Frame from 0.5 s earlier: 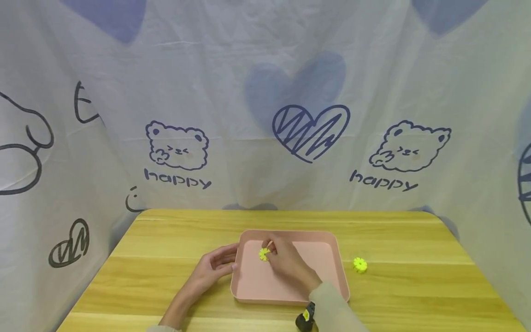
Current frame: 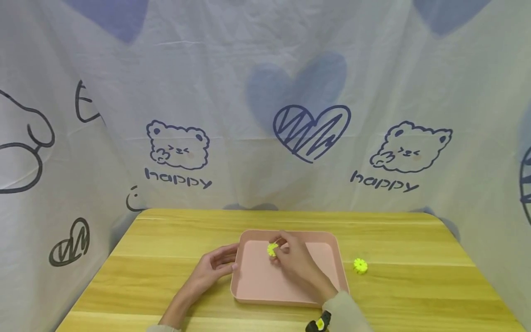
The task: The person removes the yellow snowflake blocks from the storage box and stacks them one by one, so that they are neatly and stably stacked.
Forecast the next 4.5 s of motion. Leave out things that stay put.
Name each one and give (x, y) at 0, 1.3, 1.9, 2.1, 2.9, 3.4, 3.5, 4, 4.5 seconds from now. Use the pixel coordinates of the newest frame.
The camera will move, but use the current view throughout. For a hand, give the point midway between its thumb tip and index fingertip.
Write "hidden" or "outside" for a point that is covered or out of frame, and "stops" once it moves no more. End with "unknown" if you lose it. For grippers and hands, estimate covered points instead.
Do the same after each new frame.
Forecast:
yellow snowflake block: (273, 250) (302, 254) (316, 257) (324, 257) (355, 252) (362, 259) (362, 260) (361, 263) hidden
right hand: (271, 242) (298, 249) (309, 253) (317, 253) (346, 247) (352, 253) (353, 254) (352, 258) unknown

